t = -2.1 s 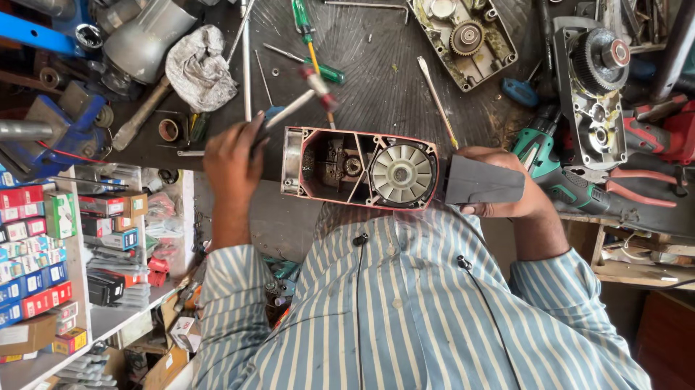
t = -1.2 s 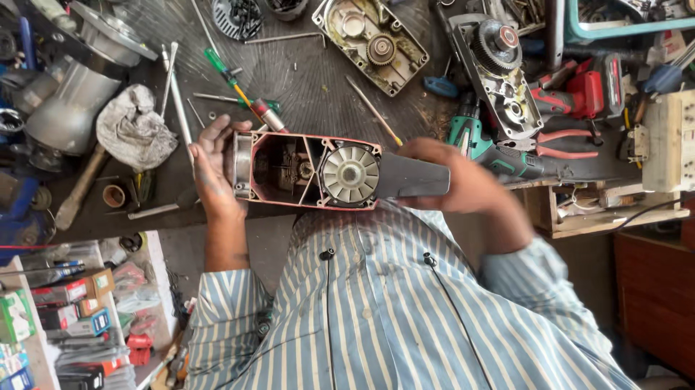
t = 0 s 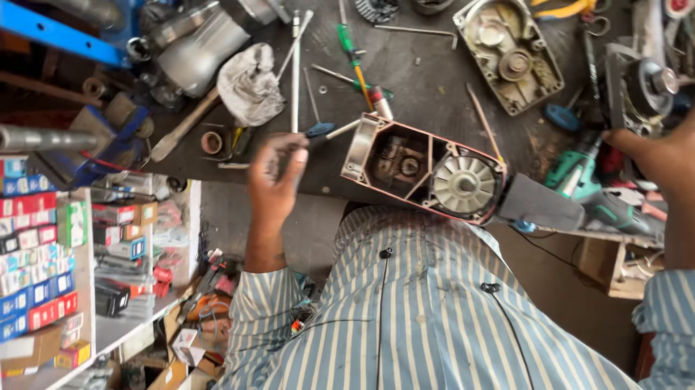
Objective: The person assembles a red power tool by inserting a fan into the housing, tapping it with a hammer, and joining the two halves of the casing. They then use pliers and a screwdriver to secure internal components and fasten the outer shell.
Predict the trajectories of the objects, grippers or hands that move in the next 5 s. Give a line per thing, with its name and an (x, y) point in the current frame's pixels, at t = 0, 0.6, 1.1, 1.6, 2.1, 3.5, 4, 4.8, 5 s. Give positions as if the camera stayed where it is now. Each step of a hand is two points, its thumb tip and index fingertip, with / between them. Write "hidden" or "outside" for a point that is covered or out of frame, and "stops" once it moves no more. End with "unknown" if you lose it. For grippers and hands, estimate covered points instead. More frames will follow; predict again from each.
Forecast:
red power tool housing with fan: (443, 177) (443, 177) (443, 177) (443, 177) (438, 172) (450, 179) (440, 184) (424, 167) (424, 159)
metal casing with large gear and connecting rod: (643, 100) (636, 99) (653, 81) (650, 74) (644, 57) (568, 147) (572, 152) (593, 126) (617, 114)
left hand: (303, 151)/(298, 139) (396, 73)/(400, 64) (413, 61)/(408, 57) (333, 130)/(336, 115) (342, 173)/(346, 135) (353, 171)/(348, 156) (353, 176)/(341, 126) (334, 157)/(324, 129) (341, 149)/(331, 117)
right hand: (612, 135)/(670, 113) (602, 145)/outside (624, 131)/outside unknown

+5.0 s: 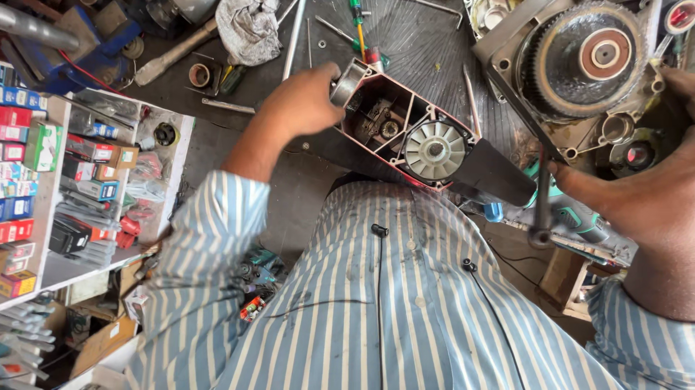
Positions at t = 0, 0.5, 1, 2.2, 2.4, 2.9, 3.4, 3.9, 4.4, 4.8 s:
red power tool housing with fan: (416, 138) (409, 141) (416, 150) (417, 162) (424, 165) (424, 149) (425, 151) (422, 159) stops
metal casing with large gear and connecting rod: (595, 92) (617, 92) (553, 82) (657, 116) (599, 89) stops
small yellow-handled screwdriver: (226, 78) (226, 78) (226, 78) (226, 78) (226, 78) (226, 78) (221, 76) (215, 73) (206, 69) (307, 115)
left hand: (339, 109)/(335, 76) (336, 117)/(333, 65) (344, 117)/(341, 80) (333, 139)/(334, 106) (335, 144)/(338, 116) (278, 81)/(281, 64) (257, 91)/(237, 54) (251, 79)/(224, 40) (207, 72)/(212, 62) (325, 131)/(313, 102)
right hand: (552, 161)/(658, 85) (581, 166)/(677, 104) (537, 133)/(642, 67) (604, 153)/outside (532, 160)/(600, 127) (353, 155)/(366, 113) (374, 139)/(389, 107) (346, 158)/(356, 127) (329, 164)/(343, 119) (327, 153)/(342, 111)

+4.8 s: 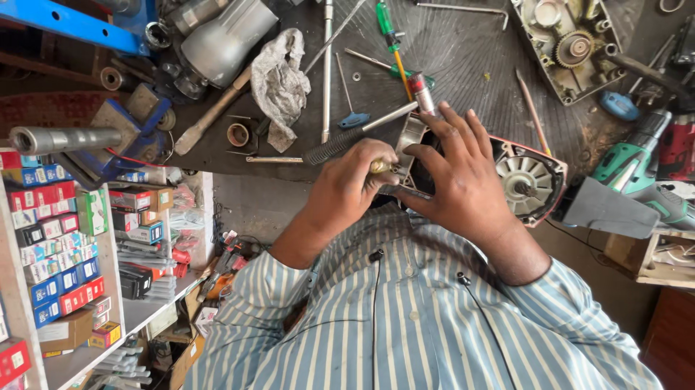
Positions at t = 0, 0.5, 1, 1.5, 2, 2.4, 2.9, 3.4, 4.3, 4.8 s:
small yellow-handled screwdriver: (380, 167) (366, 166) (369, 159) (375, 172) (375, 159) (367, 154) (397, 150) (381, 177) (401, 152) (376, 155)
left hand: (397, 174)/(384, 154) (392, 169)/(371, 150) (390, 164)/(371, 149) (391, 175)/(371, 161) (392, 164)/(375, 147) (388, 159)/(367, 142) (415, 165)/(399, 138) (406, 179)/(376, 168) (404, 168)/(403, 139) (395, 160)/(377, 141)
right hand: (399, 192)/(410, 150) (401, 189)/(411, 148) (407, 181)/(402, 156) (409, 180)/(406, 155) (401, 190)/(403, 157) (414, 163)/(411, 151) (417, 162)/(414, 139) (417, 156)/(413, 140) (413, 158)/(411, 140) (414, 164)/(410, 149)

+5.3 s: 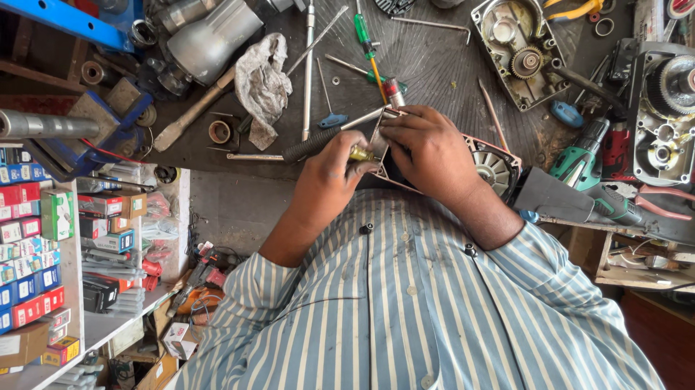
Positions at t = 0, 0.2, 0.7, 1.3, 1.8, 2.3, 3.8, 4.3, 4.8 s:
small yellow-handled screwdriver: (362, 155) (358, 162) (344, 145) (300, 140) (270, 132) (293, 107) hidden hidden hidden
crumpled dirty white rag: (263, 87) (263, 87) (263, 87) (263, 87) (263, 87) (262, 75) (282, 99) stops
yellow-handled long-nose pliers: (581, 8) (581, 8) (581, 8) (581, 8) hidden hidden outside (531, 11) (399, 103)
left hand: (377, 165)/(361, 141) (375, 166)/(356, 147) (367, 149)/(346, 120) (325, 141)/(284, 111) (289, 128)/(240, 99) (278, 113)/(265, 92) (273, 127)/(262, 119) (353, 152)/(350, 133) (362, 151)/(364, 132)
right hand: (392, 147)/(384, 130) (391, 151)/(382, 134) (384, 165)/(377, 148) (376, 162)/(376, 150) (372, 159)/(370, 148) (393, 210)/(395, 198) (574, 8)/outside (549, 13)/outside (400, 94)/(422, 115)

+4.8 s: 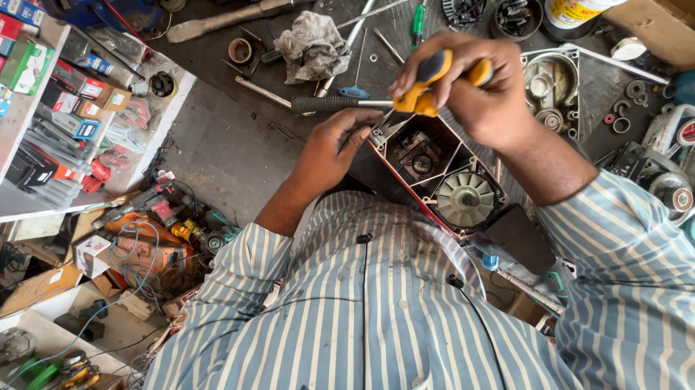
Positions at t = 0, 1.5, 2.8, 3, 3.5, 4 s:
left hand: (367, 129)/(377, 113) (368, 141)/(373, 120) (364, 145)/(365, 117) (364, 145)/(364, 116) (365, 145)/(366, 119) (365, 145)/(367, 124)
right hand: (432, 77)/(444, 105) (427, 95)/(450, 107) (423, 102)/(406, 73) (437, 128)/(416, 98) (441, 103)/(428, 102) (464, 67)/(443, 48)

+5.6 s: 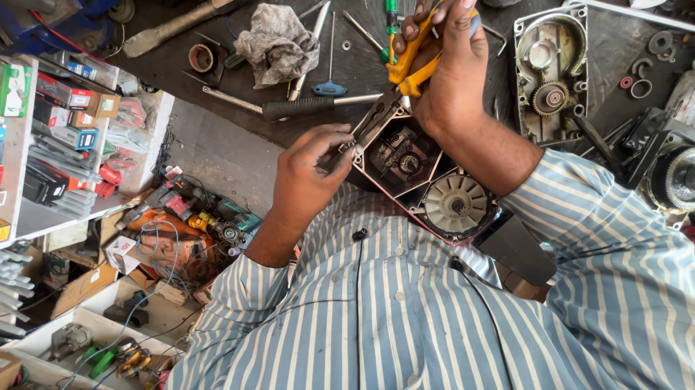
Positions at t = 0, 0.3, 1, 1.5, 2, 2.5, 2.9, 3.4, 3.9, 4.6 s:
yellow-handled long-nose pliers: (406, 76) (410, 71) (419, 25) (423, 3) stops
left hand: (354, 152)/(350, 133) (354, 150)/(351, 134) (349, 143)/(351, 130) (356, 133)/(351, 102) (349, 126)/(353, 107) (348, 132)/(352, 114) (338, 185)/(339, 198) (334, 185)/(334, 202) (310, 118)/(321, 123) (323, 135)/(320, 126)

